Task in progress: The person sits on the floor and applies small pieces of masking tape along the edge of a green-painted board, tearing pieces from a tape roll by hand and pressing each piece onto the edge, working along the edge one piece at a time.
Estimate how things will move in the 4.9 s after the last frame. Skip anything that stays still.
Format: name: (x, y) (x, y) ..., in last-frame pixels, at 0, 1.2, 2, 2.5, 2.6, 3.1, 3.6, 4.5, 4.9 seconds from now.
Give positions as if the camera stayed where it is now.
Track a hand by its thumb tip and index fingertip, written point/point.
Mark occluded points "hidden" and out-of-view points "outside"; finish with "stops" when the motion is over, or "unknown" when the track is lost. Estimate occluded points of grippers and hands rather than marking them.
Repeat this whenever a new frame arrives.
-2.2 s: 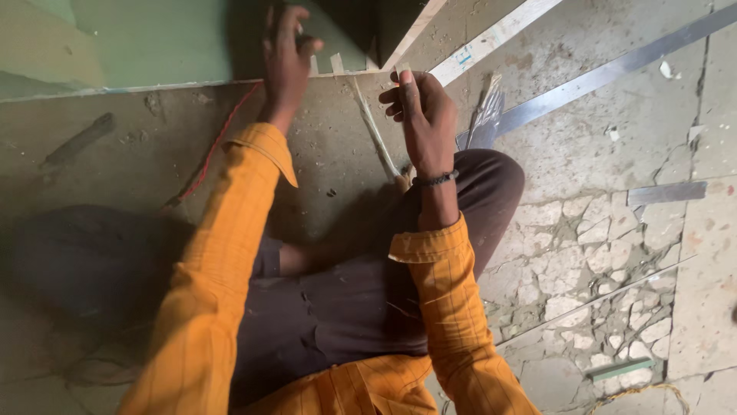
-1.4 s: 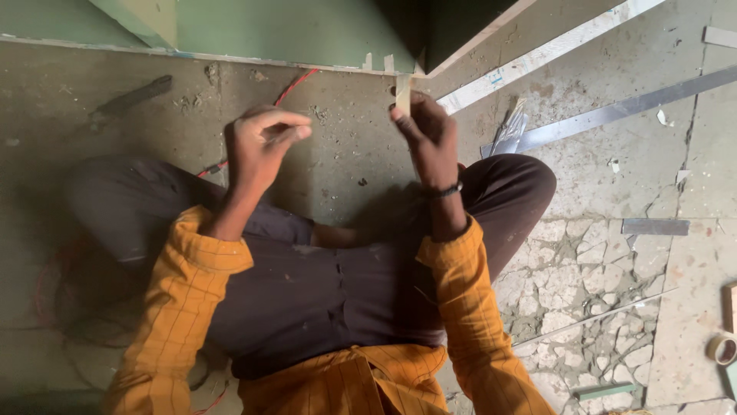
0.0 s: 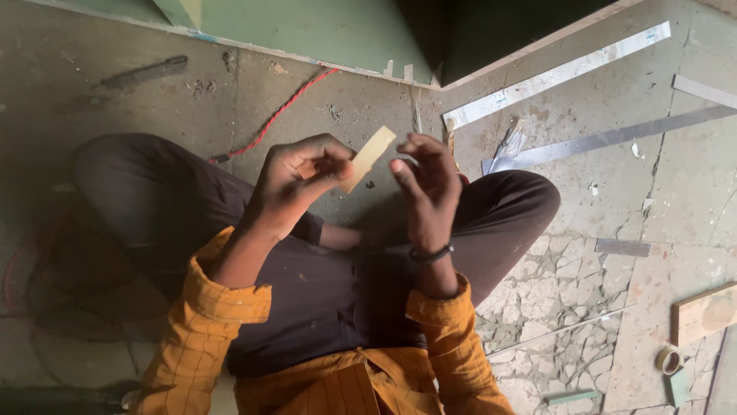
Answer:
masking tape roll: (367, 158) (353, 213) (354, 203) (351, 201) (352, 204) (346, 206) (334, 202) (264, 201) (262, 185)
left hand: (351, 172)/(354, 167) (359, 201)/(357, 178) (358, 191)/(345, 173) (357, 189)/(344, 175) (357, 193)/(344, 177) (351, 193)/(334, 174) (343, 190)/(323, 173) (238, 191)/(224, 178) (234, 181)/(222, 169)
right hand: (397, 169)/(413, 144) (370, 211)/(373, 198) (376, 200)/(382, 193) (366, 199)/(388, 187) (364, 194)/(379, 186) (367, 202)/(375, 194) (386, 188)/(401, 179) (314, 36)/(371, 5) (328, 77)/(363, 21)

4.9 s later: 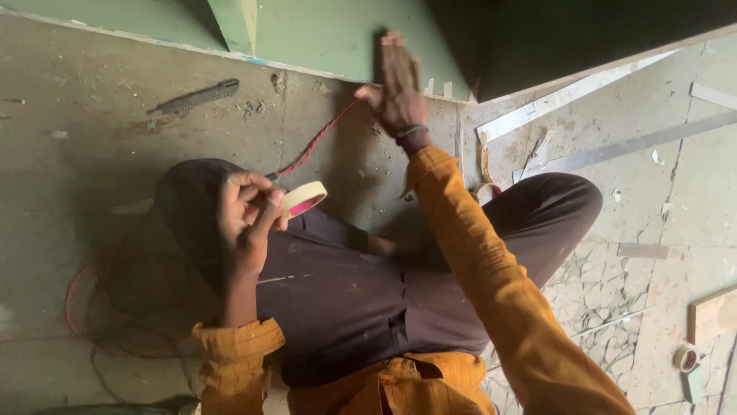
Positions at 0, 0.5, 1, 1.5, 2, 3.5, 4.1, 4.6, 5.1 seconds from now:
masking tape roll: (302, 201) (342, 190) (374, 212) (360, 202) (376, 209) (390, 163) (408, 156) (425, 159) (415, 185)
crumpled masking tape scrap: hidden hidden hidden hidden hidden (373, 147) (341, 122) hidden hidden
left hand: (276, 197)/(264, 185) (314, 178)/(306, 166) (373, 196)/(361, 185) (357, 187)/(334, 173) (377, 193)/(363, 183) (385, 154)/(372, 146) (341, 122)/(346, 123) (360, 164)/(361, 126) (357, 169)/(378, 157)
right hand: (354, 89)/(389, 34) (397, 157)/(395, 149) (388, 203)/(397, 199) (394, 210)/(395, 191) (378, 199)/(393, 189) (380, 199)/(377, 187) (396, 166)/(384, 168) (420, 187)/(402, 185) (415, 214)/(399, 213)

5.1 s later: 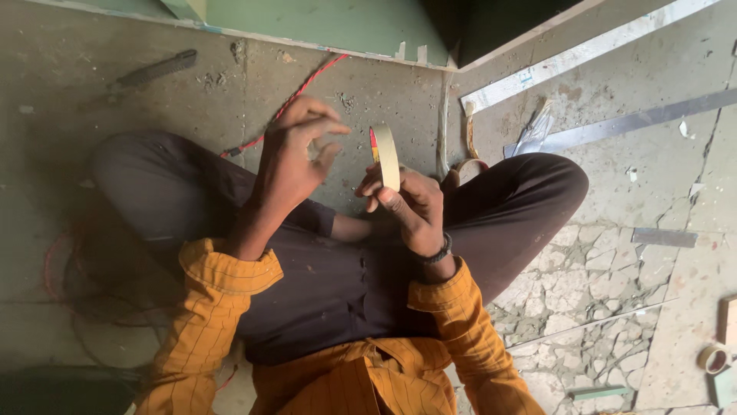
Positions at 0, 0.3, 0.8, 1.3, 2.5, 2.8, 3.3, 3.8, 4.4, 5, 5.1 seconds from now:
masking tape roll: (385, 159) (376, 176) (355, 200) (340, 200) (329, 184) (343, 168) (369, 154) (355, 132) (344, 114) (328, 110) (328, 109)
short masking tape strip: hidden hidden hidden hidden hidden hidden hidden (362, 102) (350, 70) (342, 65) (343, 66)
left hand: (328, 143)/(347, 129) (348, 152)/(351, 118) (370, 204)/(362, 190) (360, 196)/(348, 184) (348, 177)/(340, 174) (338, 132)/(336, 137) (366, 151)/(359, 143) (361, 86)/(351, 84) (346, 52)/(347, 48) (338, 52)/(338, 48) (341, 52)/(339, 48)
right hand: (383, 190)/(369, 189) (394, 207)/(372, 218) (361, 241)/(384, 176) (350, 240)/(376, 206) (382, 206)/(393, 200) (358, 209)/(360, 187) (363, 190)/(363, 181) (366, 118)/(354, 154) (345, 57)/(343, 91) (325, 66)/(328, 65) (327, 59)/(326, 62)

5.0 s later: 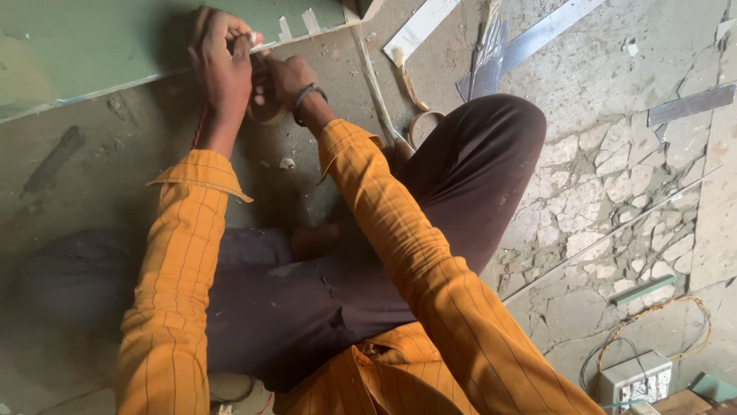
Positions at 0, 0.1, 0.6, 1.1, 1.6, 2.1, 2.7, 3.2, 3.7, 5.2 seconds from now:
masking tape roll: (267, 101) (266, 101) (263, 97) (279, 93) (281, 99) (285, 97) hidden hidden (292, 74) hidden
short masking tape strip: (258, 46) (259, 47) (251, 33) stops
left hand: (246, 33)/(242, 31) (250, 32)/(243, 30) outside (249, 28)/(254, 38) (254, 33)/(258, 35) (249, 45)/(250, 38) (257, 56)/(265, 32) (258, 60)/(270, 35) (263, 63)/(275, 36) (267, 66)/(278, 32)
right hand: (240, 57)/(245, 51) (237, 49)/(241, 49) (246, 30)/(252, 76) (255, 30)/(263, 67) (260, 33)/(283, 62) (264, 31)/(271, 65) (265, 31)/(262, 53) (267, 26)/(265, 47) (274, 52)/(273, 33) (282, 52)/(266, 36)

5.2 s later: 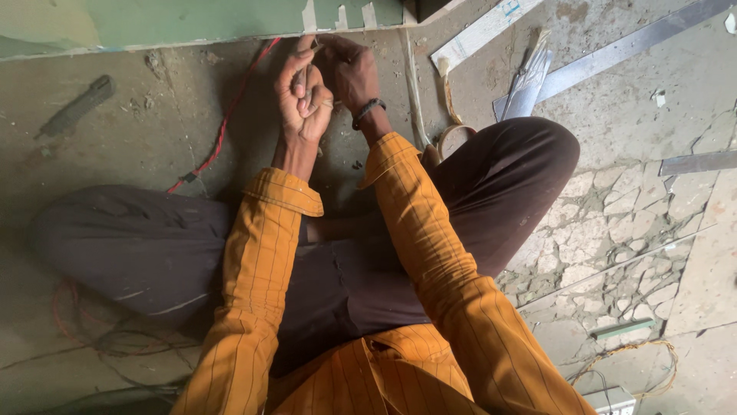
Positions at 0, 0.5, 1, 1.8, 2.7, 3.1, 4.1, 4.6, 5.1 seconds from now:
masking tape roll: hidden (340, 90) (403, 115) (386, 107) (364, 72) (354, 77) hidden hidden hidden
short masking tape strip: hidden hidden hidden hidden hidden (345, 66) (316, 15) (308, 16) (305, 11)
left hand: (305, 49)/(320, 18) (321, 36)/(313, 25) (322, 36)/(313, 29) outside/(287, 1) (363, 63)/(352, 56) (337, 51)/(326, 54) (320, 10)/(321, 17) (433, 148)/(427, 176) (443, 146)/(433, 191)
right hand: (322, 38)/(308, 19) (345, 62)/(335, 47) (404, 88)/(401, 71) (380, 80)/(379, 62) (370, 87)/(373, 67) (355, 71)/(358, 90) outside outside outside

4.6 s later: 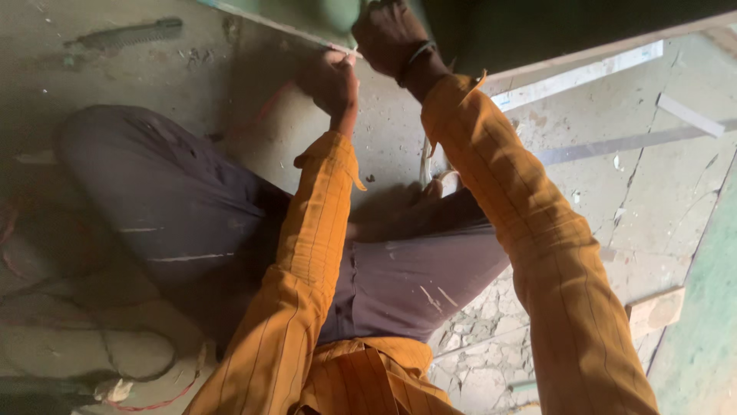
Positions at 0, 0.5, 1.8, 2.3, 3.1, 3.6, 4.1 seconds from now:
masking tape roll: hidden hidden hidden hidden (451, 63) (413, 89) (397, 98)
red twisted electrical cord: (265, 112) (265, 112) (265, 112) (265, 112) (263, 99) (346, 97) (346, 97)
short masking tape strip: (356, 53) (356, 48) (363, 41) (357, 39) (349, 36) stops
left hand: (427, 186)/(410, 212) (438, 185)/(413, 225) (363, 19)/(346, 46) (360, 4)/(347, 39) (304, 58)/(309, 31) unknown
right hand: (355, 41)/(363, 32) (361, 36)/(369, 31) (350, 34)/(372, 9) outside (449, 76)/(441, 72) (409, 100)/(409, 97) (385, 119)/(388, 105)

